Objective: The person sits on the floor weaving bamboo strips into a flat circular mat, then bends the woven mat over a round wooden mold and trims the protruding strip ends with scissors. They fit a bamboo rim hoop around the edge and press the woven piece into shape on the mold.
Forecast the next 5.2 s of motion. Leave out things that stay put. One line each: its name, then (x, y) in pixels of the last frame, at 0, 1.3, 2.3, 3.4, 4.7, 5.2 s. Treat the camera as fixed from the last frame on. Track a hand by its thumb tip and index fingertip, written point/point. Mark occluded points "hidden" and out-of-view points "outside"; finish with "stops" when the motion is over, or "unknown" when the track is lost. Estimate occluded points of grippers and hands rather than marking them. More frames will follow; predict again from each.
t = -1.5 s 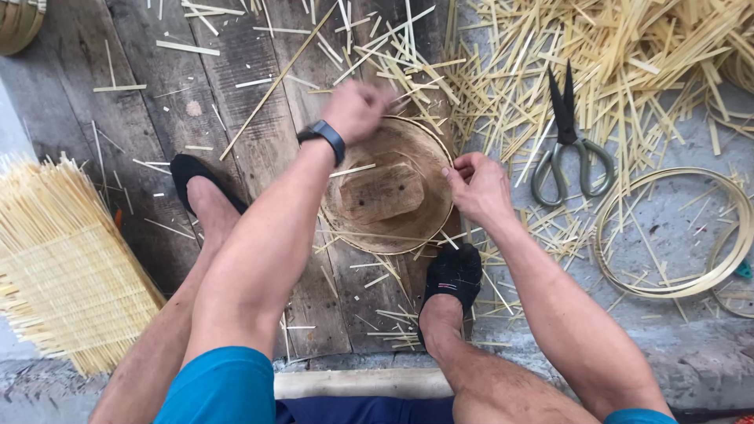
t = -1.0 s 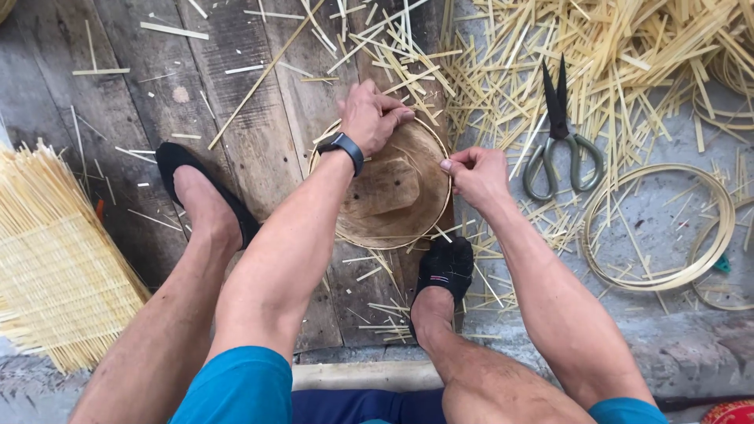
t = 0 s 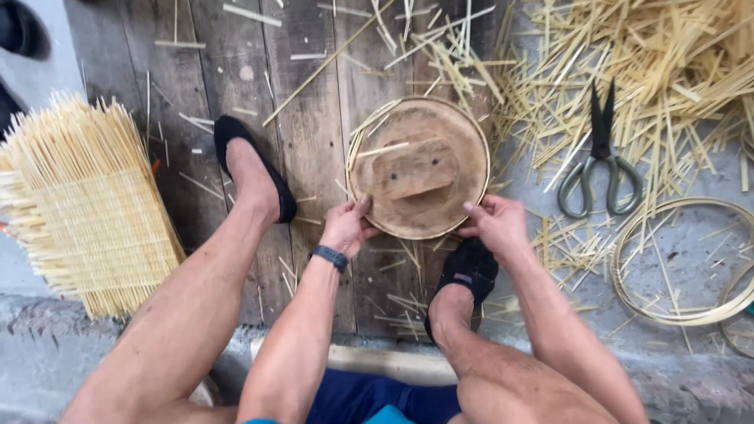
round wooden mold with block handle: (418, 168) (423, 181) (534, 211) (435, 175) hidden hidden
shallow round woven bamboo tray: (418, 168) (410, 152) (356, 97) outside stops
woven bamboo mat: (97, 212) (97, 212) (97, 212) (117, 215) (425, 154) (417, 147)
left hand: (366, 196)/(375, 200) (354, 177)/(372, 152) (384, 169)/(392, 150) (198, 221)/(128, 205) (375, 185)/(337, 153) (378, 183)/(341, 149)
right hand: (465, 203)/(462, 200) (408, 195)/(437, 168) (591, 229)/(557, 183) (442, 241)/(431, 254) (517, 196)/(540, 179) (456, 193)/(487, 161)

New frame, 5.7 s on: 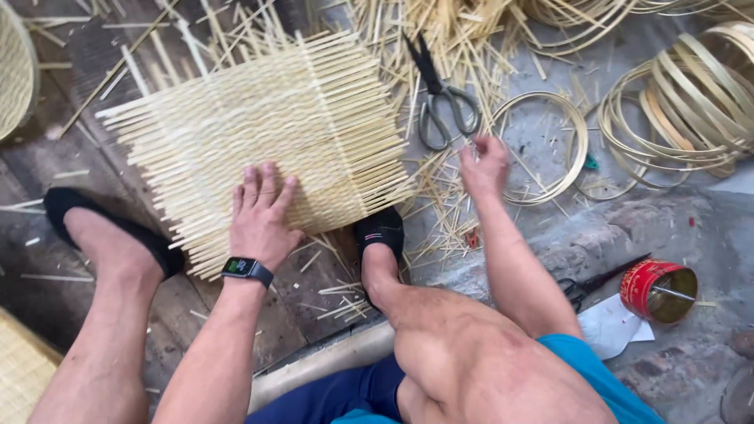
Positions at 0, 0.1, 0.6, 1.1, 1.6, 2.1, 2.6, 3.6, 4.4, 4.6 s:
woven bamboo mat: (262, 144) (260, 137) (262, 149) (272, 164) stops
thin bamboo hoop: (536, 148) (537, 146) (617, 97) (517, 121) (492, 118) (459, 114) stops
bamboo rim hoop: (536, 148) (537, 146) (624, 91) (587, 166) outside (357, 405) (241, 200) (255, 186) (263, 161) (276, 173)
left hand: (301, 231)/(296, 174) (301, 231)/(296, 173) (305, 239)/(293, 172) (273, 205)/(227, 143) (342, 314)/(342, 232) (145, 235)/(221, 294) (98, 223)/(132, 215) (192, 197)/(176, 182) (208, 193)/(201, 186) (217, 195)/(209, 192)
right hand: (460, 146)/(474, 141) (489, 176)/(503, 169) (557, 143)/(563, 139) outside (425, 248)/(362, 265) (234, 303)/(244, 302) (396, 111)/(365, 115) (335, 148)/(340, 141) (337, 124)/(340, 117) (344, 129)/(349, 122)

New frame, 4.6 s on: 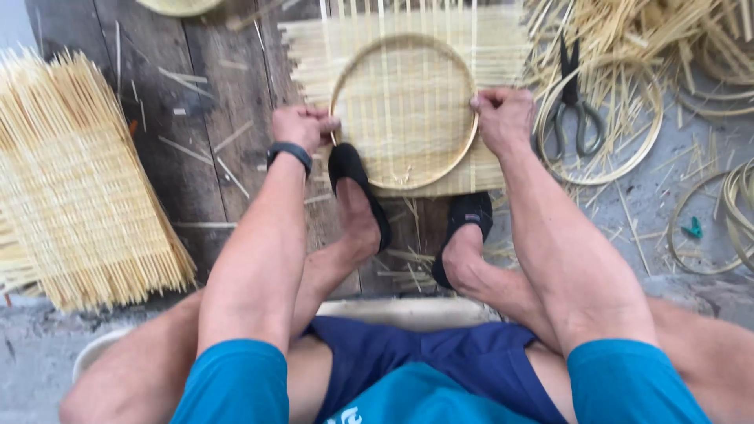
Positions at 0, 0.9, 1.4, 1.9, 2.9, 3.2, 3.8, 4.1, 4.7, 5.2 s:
woven bamboo mat: (406, 104) (402, 100) (414, 96) (406, 129) (404, 112) (403, 55) (408, 99) (404, 98) (403, 109) (410, 97)
thin bamboo hoop: (598, 120) (598, 120) (598, 120) (598, 120) (598, 120) (598, 120) (587, 172) (648, 182) (632, 195) (632, 195)
bamboo rim hoop: (404, 112) (399, 117) (408, 116) (406, 135) (402, 117) (400, 56) hidden hidden hidden hidden
large scissors with gray-green handles: (570, 100) (570, 100) (570, 100) (570, 100) (570, 100) (570, 100) (570, 100) (570, 100) (557, 144) (525, 141)
left hand: (333, 115)/(327, 110) (383, 49)/(375, 26) (412, 45)/(409, 35) (405, 52)/(391, 79) (382, 62)/(355, 80) (390, 34)/(345, 29) (395, 127)/(373, 85) (421, 130)/(386, 64) (395, 150)/(412, 80) (432, 135)/(386, 58)
right hand: (475, 100)/(481, 95) (374, 185)/(377, 117) (371, 184)/(372, 138) (439, 63)/(432, 70) (377, 177)/(364, 140) (523, 104)/(536, 86) (545, 224)/(548, 221) (564, 205)/(566, 214) (536, 181)/(566, 169) (502, 166)/(523, 168)

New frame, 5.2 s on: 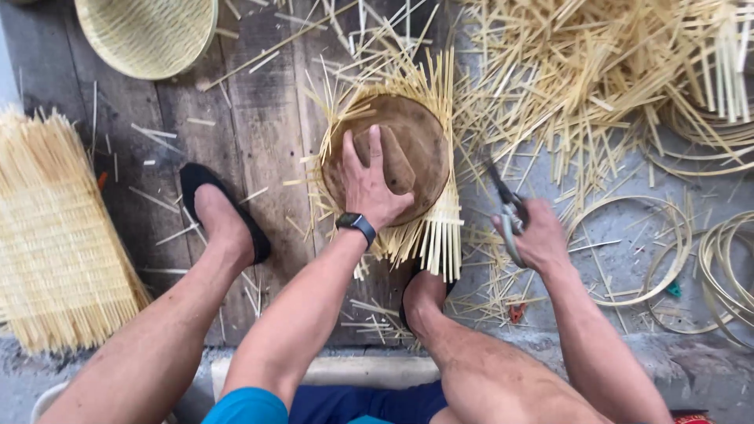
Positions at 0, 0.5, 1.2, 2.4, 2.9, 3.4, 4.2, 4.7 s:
round wooden mold with block handle: (386, 159) (389, 159) (401, 173) (399, 170) (401, 170) (395, 174) (398, 178) (390, 176)
woven bamboo mat: (389, 163) (389, 164) (398, 177) (394, 174) stops
large scissors with gray-green handles: (509, 203) (491, 156) (504, 149) (490, 125) (493, 128) (497, 141) (498, 139) (499, 145)
left hand: (417, 193)/(365, 126) (423, 183)/(382, 129) (421, 201)/(412, 137) (408, 202)/(421, 142) (397, 203)/(410, 136) (399, 211)/(415, 142) (412, 222)/(418, 174) (408, 219)/(420, 158)
right hand: (491, 220)/(516, 221) (492, 173)/(506, 174) (500, 178)/(509, 159) (485, 143)/(503, 134) (482, 149)/(502, 140) (498, 161)/(501, 147) (488, 155)/(506, 154) (502, 174)/(509, 163)

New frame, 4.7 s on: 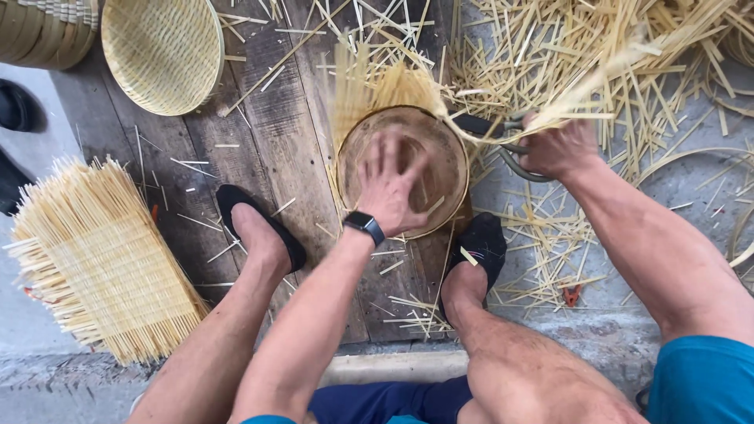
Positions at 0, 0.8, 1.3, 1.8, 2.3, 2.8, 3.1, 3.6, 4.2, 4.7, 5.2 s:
round wooden mold with block handle: (402, 172) (405, 176) (405, 177) (404, 176) (406, 179) (398, 181) (399, 178) (399, 180) (401, 180) (407, 184) (403, 189)
woven bamboo mat: (402, 170) (405, 174) (405, 177) (404, 176) (406, 179) (398, 181) (399, 178) (399, 180) (401, 180) (407, 184) (403, 189)
large scissors with gray-green handles: (495, 130) (481, 138) (480, 129) (482, 144) (487, 142) (477, 133) (459, 125) (470, 131) (618, 143) (564, 121) (555, 127)
left hand: (427, 213)/(429, 148) (422, 211)/(404, 138) (405, 209)/(418, 146) (402, 211)/(422, 146) (407, 211)/(408, 142) (409, 216)/(411, 145) (433, 206)/(412, 165) (421, 223)/(420, 177) (421, 201)/(373, 161) (429, 118)/(422, 108) (438, 126)/(427, 122)
right hand: (531, 148)/(538, 134) (511, 134)/(519, 120) (510, 141)/(517, 129) (497, 164)/(527, 147) (518, 133)/(528, 126) (508, 132)/(525, 130) (486, 141)/(513, 114) (492, 136)/(508, 125) (578, 147)/(591, 162) (530, 160)/(553, 139) (460, 176)/(466, 178)

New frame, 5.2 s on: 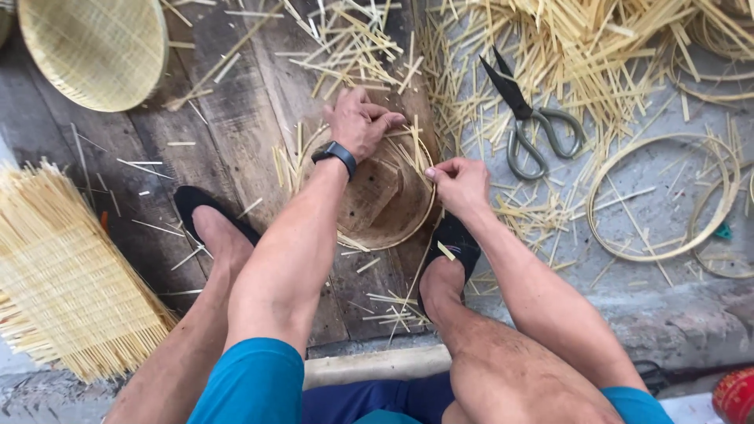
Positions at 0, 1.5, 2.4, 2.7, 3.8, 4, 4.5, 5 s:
round wooden mold with block handle: (372, 188) (371, 163) (395, 198) (420, 178) (411, 206) (368, 178) (374, 180) (374, 180)
woven bamboo mat: (372, 188) (368, 169) (313, 205) (249, 189) (317, 162) (269, 90) (65, 47) (71, 48)
bamboo rim hoop: (372, 188) (368, 169) (313, 205) (249, 189) (317, 162) (269, 90) (65, 47) (71, 48)
left hand: (405, 121)/(394, 117) (371, 231)/(371, 228) (257, 207)/(266, 184) (122, 180)/(160, 170) (376, 228)/(382, 200) (280, 178)/(289, 157) (143, 107)/(140, 85) (149, 121)/(116, 92)
right hand: (430, 173)/(436, 174) (419, 211)/(416, 211) (391, 227)/(406, 170) (437, 190)/(416, 177) (423, 217)/(417, 210) (431, 214)/(425, 206) (443, 222)/(435, 218) (440, 219)/(433, 217)

